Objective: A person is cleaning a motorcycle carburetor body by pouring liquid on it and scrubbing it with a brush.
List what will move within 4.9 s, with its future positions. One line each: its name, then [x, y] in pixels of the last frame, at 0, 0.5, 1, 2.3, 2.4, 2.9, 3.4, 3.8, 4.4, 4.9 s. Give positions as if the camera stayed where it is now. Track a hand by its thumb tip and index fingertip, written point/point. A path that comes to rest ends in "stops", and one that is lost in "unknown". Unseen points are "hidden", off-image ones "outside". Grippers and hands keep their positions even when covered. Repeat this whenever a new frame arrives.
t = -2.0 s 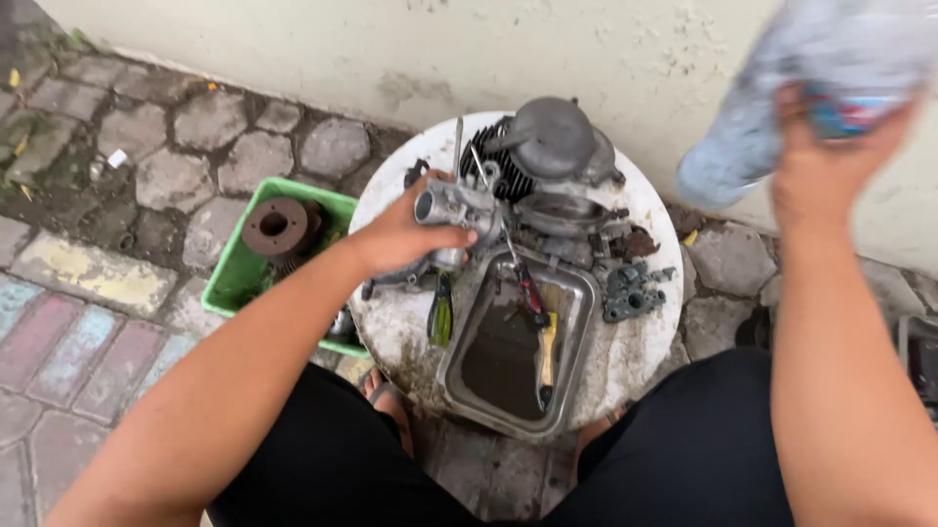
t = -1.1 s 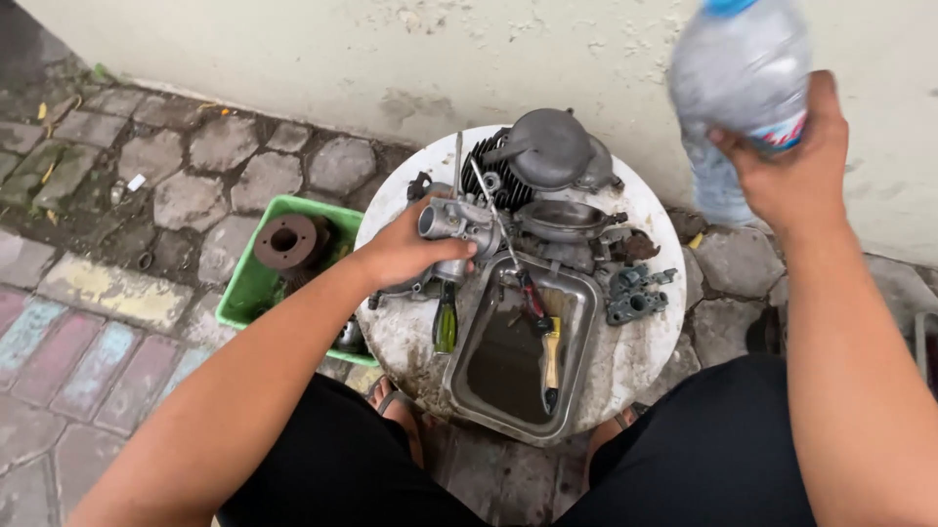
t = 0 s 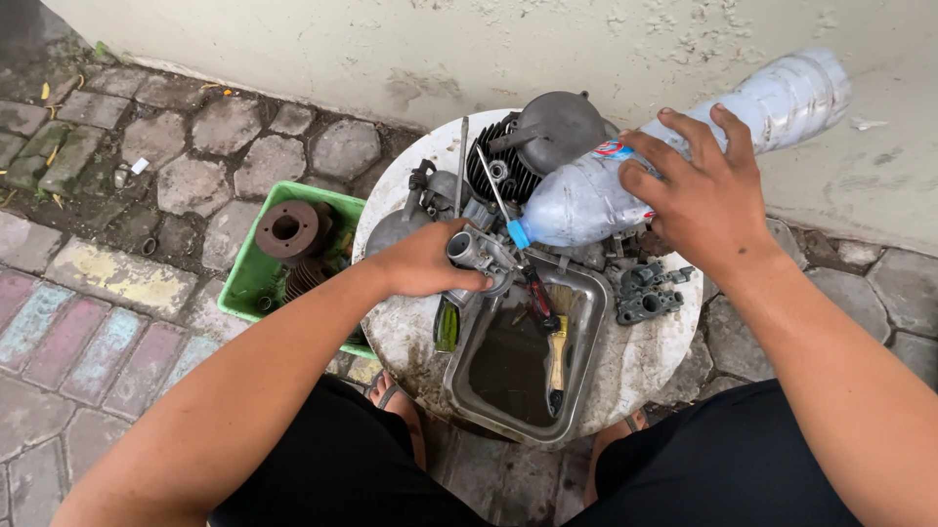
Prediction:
silver carburetor body: [481, 256] [483, 256] [486, 251] [478, 272] [481, 263] [478, 240] [480, 242] [487, 233] [475, 213] [472, 206]
plastic bottle with blue cap: [682, 154] [689, 147] [704, 145] [679, 156] [690, 151] [702, 152] [692, 156] [656, 179] [669, 189] [663, 200]
left hand: [475, 281]/[468, 248] [487, 285]/[482, 226] [478, 280]/[492, 213] [472, 304]/[478, 244] [475, 298]/[483, 242] [490, 266]/[461, 202] [494, 266]/[462, 207] [503, 253]/[468, 202] [493, 224]/[445, 192] [494, 217]/[445, 183]
right hand: [663, 200]/[631, 173] [670, 201]/[636, 167] [683, 193]/[648, 167] [654, 225]/[616, 185] [665, 202]/[634, 172] [694, 195]/[647, 165] [674, 209]/[638, 174] [690, 218]/[651, 164] [692, 214]/[645, 172] [687, 222]/[638, 189]

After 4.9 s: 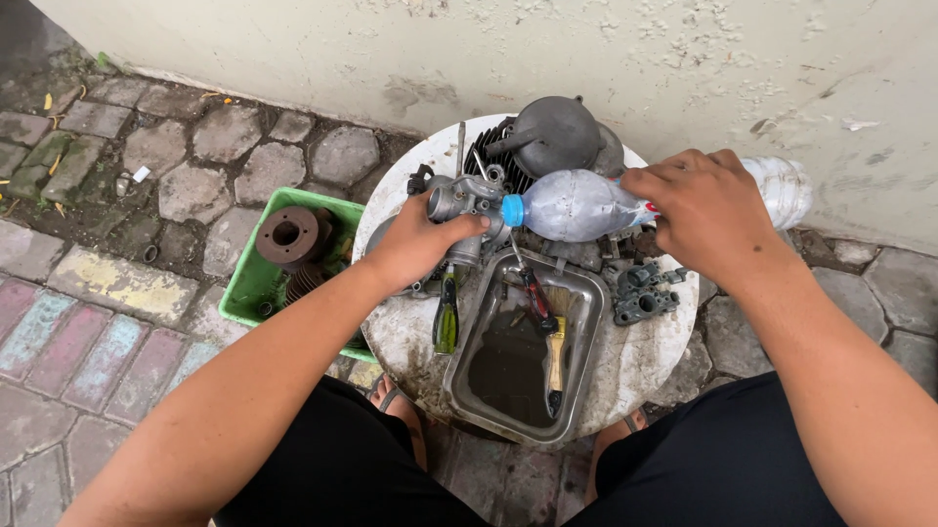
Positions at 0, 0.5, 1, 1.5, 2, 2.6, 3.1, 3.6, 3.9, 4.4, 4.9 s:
silver carburetor body: [467, 208] [469, 208] [491, 251] [489, 250] [489, 253] [491, 260] [493, 261] [493, 258] [492, 253] [483, 245] [482, 240]
plastic bottle with blue cap: [655, 201] [645, 164] [692, 142] [696, 132] [698, 129] [699, 131] [706, 132] [699, 142] [693, 151] [675, 154] [676, 155]
left hand: [488, 219]/[441, 186] [486, 217]/[435, 189] [502, 265]/[464, 218] [501, 263]/[464, 218] [501, 268]/[461, 219] [503, 278]/[473, 228] [504, 284]/[477, 229] [505, 277]/[477, 229] [506, 271]/[485, 243] [507, 272]/[477, 227] [498, 265]/[469, 225]
right hand: [679, 222]/[630, 189] [662, 206]/[675, 157] [712, 177]/[683, 148] [681, 145]/[656, 157] [695, 155]/[651, 153] [699, 156]/[650, 155] [714, 161]/[661, 151] [714, 180]/[654, 161] [708, 178]/[649, 155] [687, 178]/[628, 171] [683, 193]/[628, 181]

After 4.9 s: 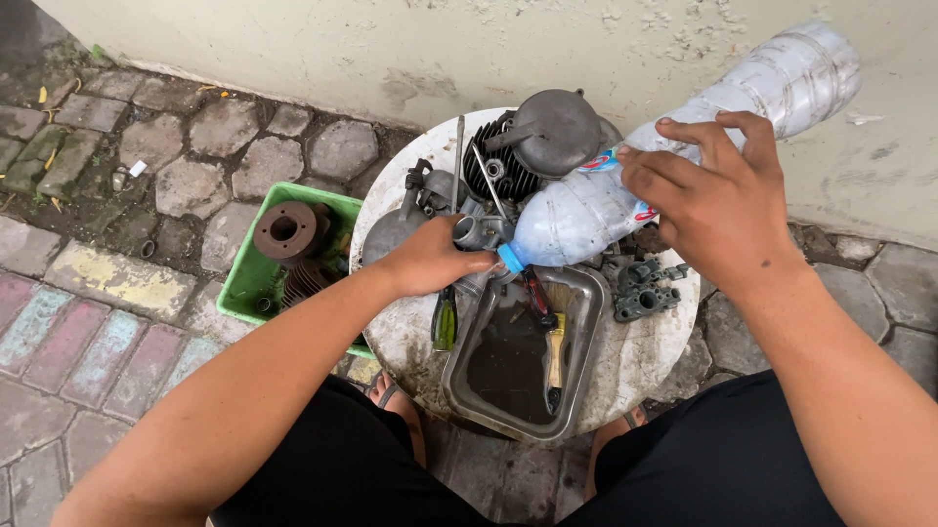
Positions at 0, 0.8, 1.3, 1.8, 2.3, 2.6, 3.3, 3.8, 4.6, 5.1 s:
silver carburetor body: [481, 237] [494, 259] [498, 261] [499, 262] [502, 237] [500, 237] [491, 248] [490, 249] [484, 248] [481, 251]
plastic bottle with blue cap: [679, 151] [709, 140] [724, 143] [680, 149] [738, 127] [728, 139] [736, 131] stops
wooden paintbrush with black tip: [555, 350] [555, 350] [555, 350] [555, 350] [555, 350] [555, 350] [556, 340] [561, 332] [604, 268] [614, 258]
left hand: [497, 262]/[467, 222] [495, 289]/[483, 231] [499, 292]/[511, 223] [492, 293]/[514, 223] [496, 267]/[518, 193] [494, 268]/[509, 201] [477, 282]/[496, 223] [476, 284]/[495, 223] [479, 285]/[488, 223] [479, 291]/[485, 232]
right hand: [686, 190]/[629, 177] [722, 173]/[663, 155] [738, 176]/[679, 155] [714, 176]/[702, 131] [718, 141]/[760, 119] [696, 173]/[738, 135] [570, 388]/[541, 384] [586, 389]/[552, 388] [593, 278]/[589, 280] [610, 256]/[608, 262]

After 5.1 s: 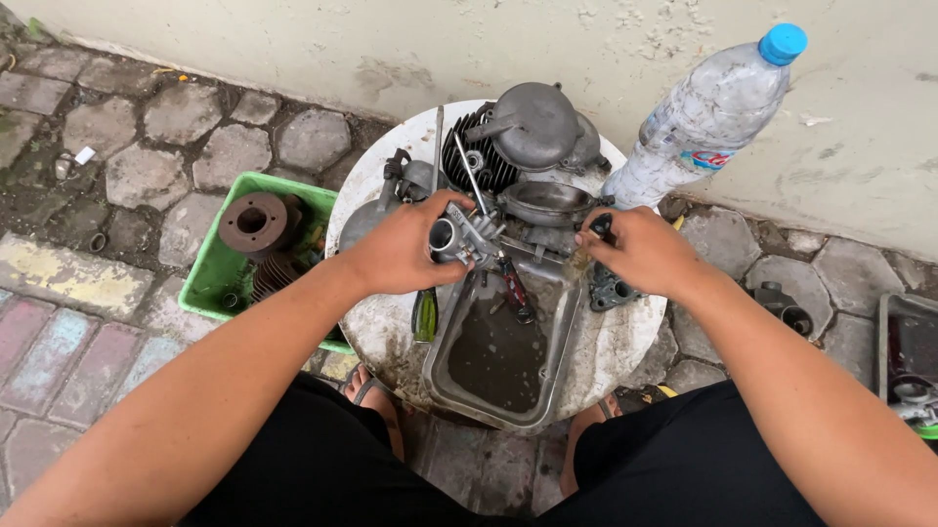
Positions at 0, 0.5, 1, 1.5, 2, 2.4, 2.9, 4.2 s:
silver carburetor body: [465, 236] [469, 241] [465, 238] [472, 262] [480, 263] [477, 261] [480, 265] [476, 244]
wooden paintbrush with black tip: [592, 243] [588, 190] [564, 200] [569, 192] [576, 198] [573, 217] [587, 194] [584, 217]
left hand: [462, 275]/[468, 216] [480, 278]/[480, 217] [464, 270]/[470, 204] [466, 284]/[481, 214] [472, 292]/[487, 220] [472, 285]/[493, 212] [476, 291]/[488, 226] [480, 276]/[495, 210]
right hand: [589, 242]/[586, 248] [613, 173]/[600, 175] [570, 192]/[561, 199] [587, 181]/[573, 187] [590, 203]/[570, 193] [588, 207]/[577, 211] [602, 183]/[589, 190] [591, 207]/[582, 220]

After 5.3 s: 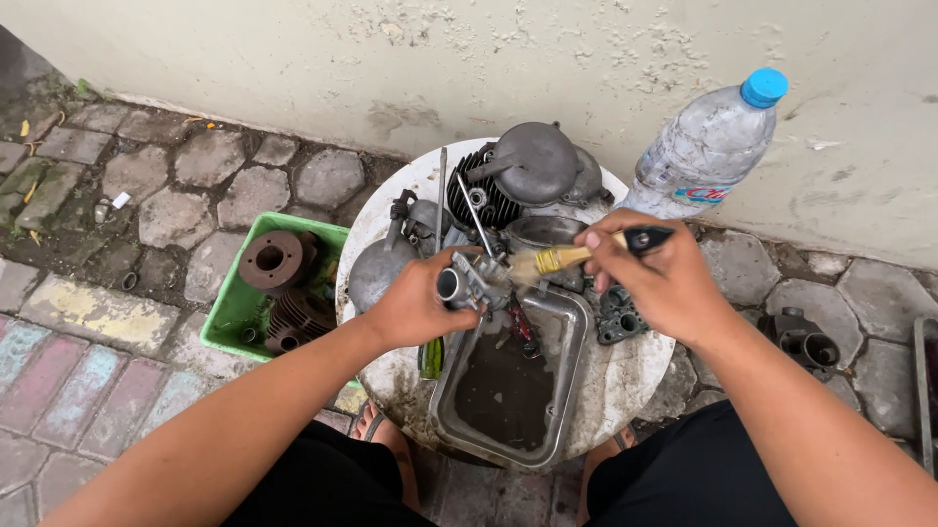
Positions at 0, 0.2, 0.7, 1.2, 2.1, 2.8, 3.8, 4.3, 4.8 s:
silver carburetor body: [472, 283] [470, 275] [456, 255] [455, 256] [448, 264] [458, 264] [465, 272] [462, 264] [458, 257]
wooden paintbrush with black tip: [582, 253] [573, 250] [548, 270] [544, 293] [584, 247] [579, 254] [540, 316] [556, 287] [567, 271]
left hand: [474, 313]/[484, 254] [485, 293]/[466, 233] [465, 267]/[453, 240] [467, 268]/[451, 240] [453, 251]/[452, 272] [451, 257]/[455, 278] [456, 229]/[465, 242] [444, 222]/[447, 232] [441, 232]/[438, 237]
right hand: [590, 239]/[579, 251] [586, 245]/[571, 246] [568, 274]/[543, 271] [551, 294]/[529, 298] [611, 225]/[587, 230] [586, 250]/[566, 244] [540, 326]/[509, 308] [569, 287]/[544, 289] [578, 272]/[551, 263]

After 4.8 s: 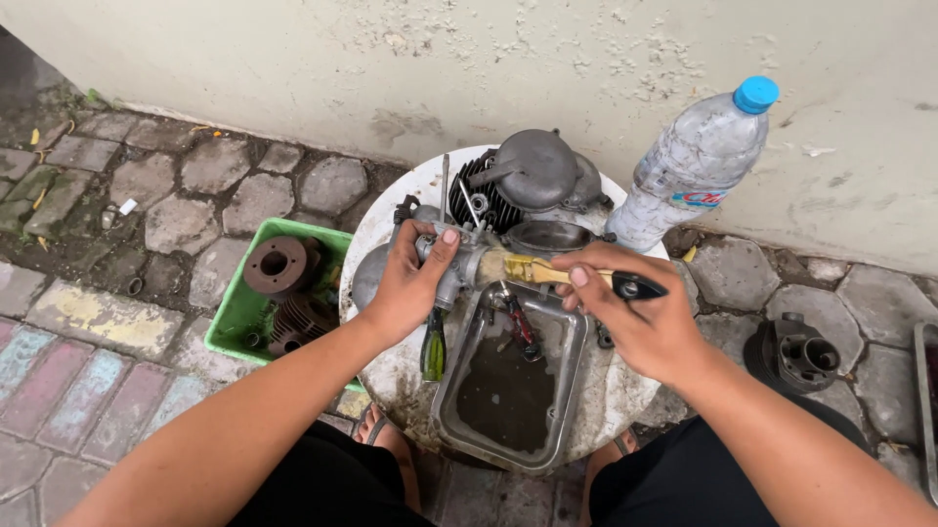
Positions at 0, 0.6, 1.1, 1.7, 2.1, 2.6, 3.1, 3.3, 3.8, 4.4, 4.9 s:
silver carburetor body: [462, 262] [462, 265] [461, 268] [469, 276] [473, 281] [475, 279] [483, 298] [489, 305] [483, 297] stops
wooden paintbrush with black tip: [569, 274] [561, 277] [556, 279] [575, 270] [578, 264] [576, 274] [589, 261] [591, 269] [588, 259] [580, 260] [579, 267]
left hand: [446, 237]/[442, 243] [448, 241]/[443, 247] [446, 225]/[445, 241] [493, 297]/[454, 251] [502, 318]/[467, 264] [480, 304]/[460, 264] [477, 318]/[469, 282] [479, 321]/[477, 289] [477, 308]/[467, 277] [479, 313]/[473, 279] [477, 315]/[473, 284]
right hand: [580, 275]/[553, 266] [573, 270]/[553, 276] [562, 304]/[539, 281] [596, 268]/[569, 264] [594, 261]/[569, 263] [595, 270]/[569, 273] [611, 253]/[585, 253] [604, 269]/[578, 264] [604, 254]/[593, 246] [600, 252]/[586, 247] [588, 261]/[575, 261]

